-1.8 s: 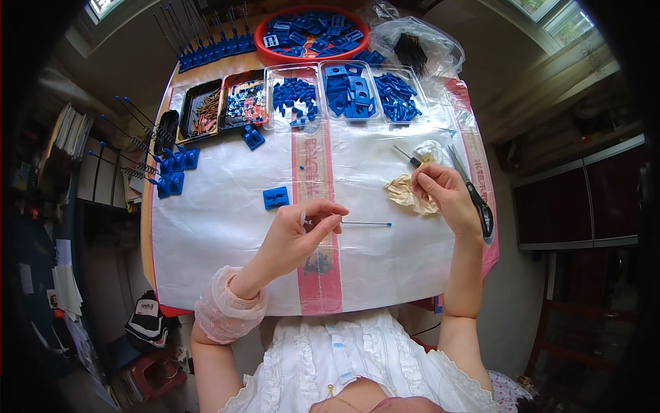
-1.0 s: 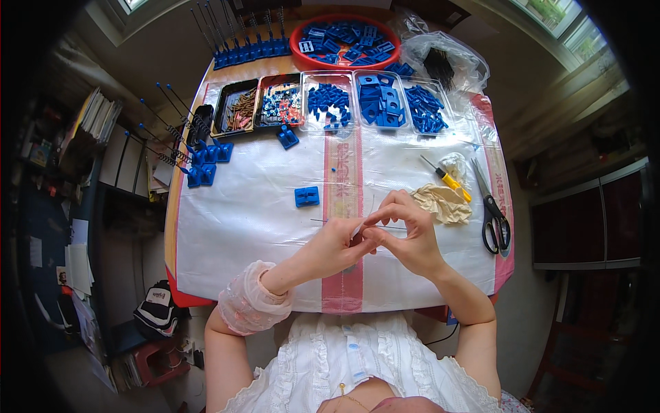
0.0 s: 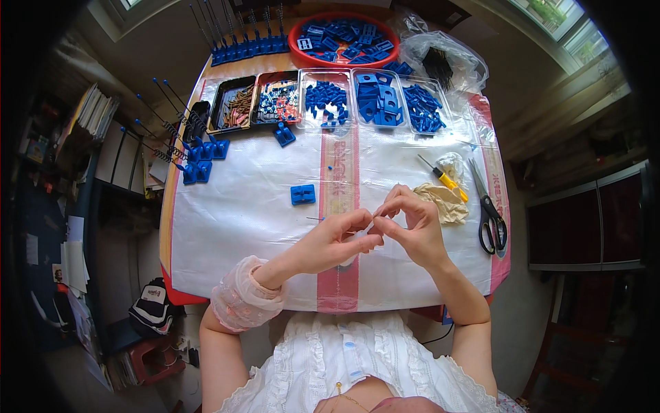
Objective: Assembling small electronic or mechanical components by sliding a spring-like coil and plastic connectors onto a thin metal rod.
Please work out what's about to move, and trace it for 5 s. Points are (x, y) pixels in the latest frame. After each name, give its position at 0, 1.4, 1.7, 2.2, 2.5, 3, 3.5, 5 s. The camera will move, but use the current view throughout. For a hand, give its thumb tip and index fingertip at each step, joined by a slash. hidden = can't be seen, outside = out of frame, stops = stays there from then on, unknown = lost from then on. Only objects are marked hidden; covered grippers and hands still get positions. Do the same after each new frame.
small translucent glue bottle with thin nozzle: (353, 239) (343, 226) (344, 226) (342, 226) (343, 228) (341, 227) (340, 224) (334, 238)
crumpled cream latex glove: (443, 203) (443, 203) (443, 203) (443, 203) (443, 203) (443, 203) (443, 203) (427, 200)
left hand: (378, 240)/(378, 232) (361, 217)/(363, 210) (361, 217)/(363, 211) (360, 217)/(362, 210) (360, 219)/(364, 213) (361, 218)/(362, 213) (358, 215)/(358, 209) (359, 208)/(369, 218)
right hand: (376, 223)/(376, 218) (419, 201)/(421, 199) (418, 201)/(421, 199) (419, 203)/(421, 201) (420, 205)/(423, 205) (434, 198)/(436, 194) (420, 198)/(422, 194) (433, 196)/(436, 195)

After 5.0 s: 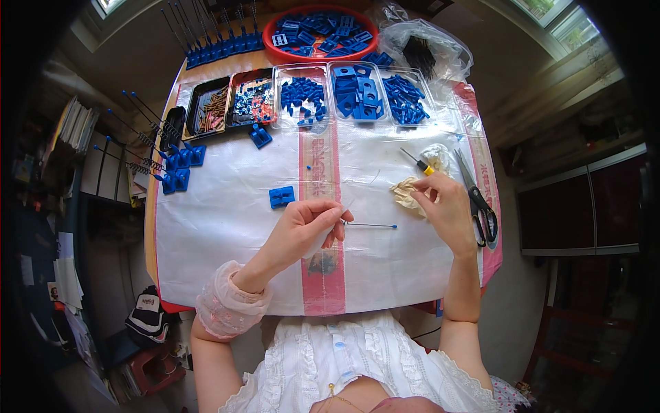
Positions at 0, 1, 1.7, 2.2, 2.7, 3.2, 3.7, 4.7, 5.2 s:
small translucent glue bottle with thin nozzle: (316, 242) (325, 234) (325, 238) (316, 228) (320, 229) (322, 229) (324, 231) hidden hidden
left hand: (340, 209)/(351, 219) (344, 225)/(346, 218) (346, 229)/(347, 222) (343, 217)/(350, 219) (345, 219)/(350, 220) stops
right hand: (418, 191)/(422, 190) (403, 203)/(407, 200) (417, 192)/(419, 189) (423, 187)/(426, 187) (405, 192)/(408, 189) (404, 200)/(404, 195) stops

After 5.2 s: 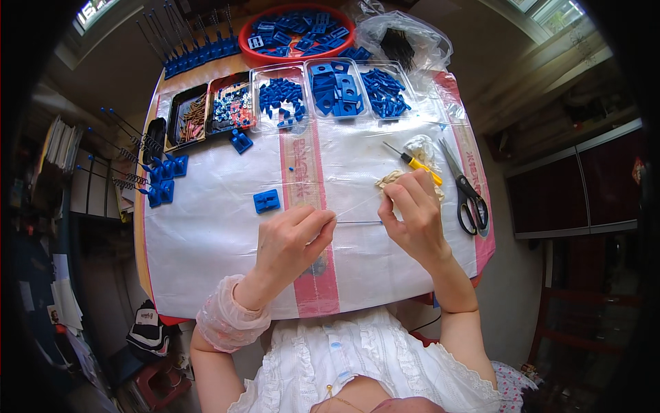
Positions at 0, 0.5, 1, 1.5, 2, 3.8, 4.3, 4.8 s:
small translucent glue bottle with thin nozzle: hidden hidden (296, 225) (302, 231) (309, 231) stops
left hand: (328, 222)/(328, 219) (323, 213)/(319, 210) (318, 206)/(323, 209) (318, 201)/(330, 209) (328, 219)/(331, 217) stops
right hand: (391, 195)/(392, 193) (407, 181)/(409, 178) (402, 188)/(400, 184) (401, 184)/(401, 183) (389, 191)/(393, 187) (387, 196)/(387, 195) (397, 189)/(397, 186) (388, 191)/(394, 188)

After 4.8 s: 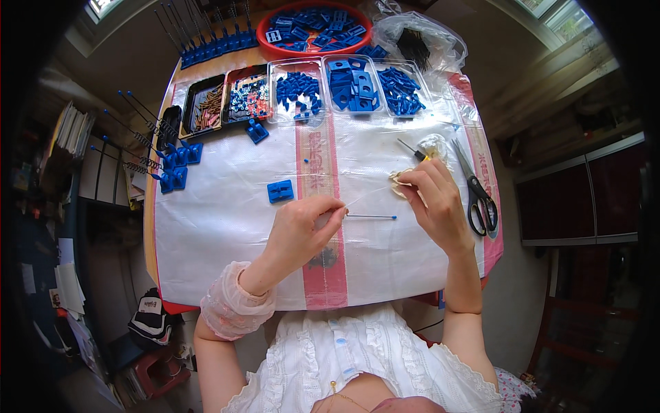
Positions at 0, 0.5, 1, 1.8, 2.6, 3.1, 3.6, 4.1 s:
small translucent glue bottle with thin nozzle: (322, 222) hidden hidden (330, 224) (365, 147) (365, 150) (365, 156) (365, 156)
crumpled cream latex glove: (403, 185) (403, 185) (403, 185) (410, 184) (420, 178) (429, 190) stops
left hand: (340, 212)/(339, 207) (341, 212)/(339, 207) (341, 211)/(339, 207) (341, 198)/(353, 211) (372, 134)/(375, 131) (375, 142)/(371, 134) (367, 153)/(359, 134) (379, 206)/(383, 195)
right hand: (402, 186)/(408, 183) (399, 190)/(403, 189) (406, 189)/(408, 188) (417, 184)/(416, 181) (430, 176)/(426, 171) (417, 177)/(416, 170) (412, 178)/(410, 181) (390, 198)/(390, 204)

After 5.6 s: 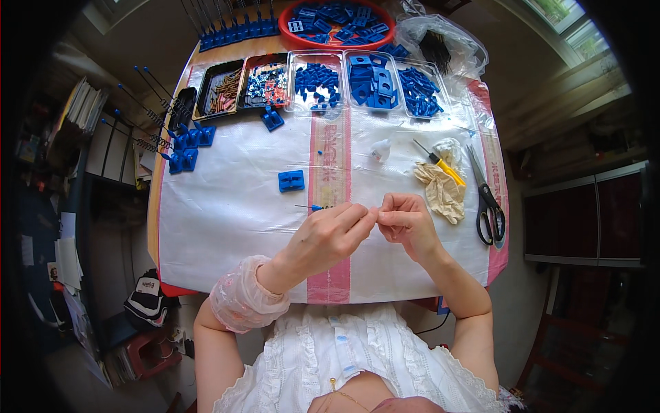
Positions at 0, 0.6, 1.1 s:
left hand: (357, 227)/(375, 211) (365, 223)/(375, 214) (373, 223)/(377, 212)

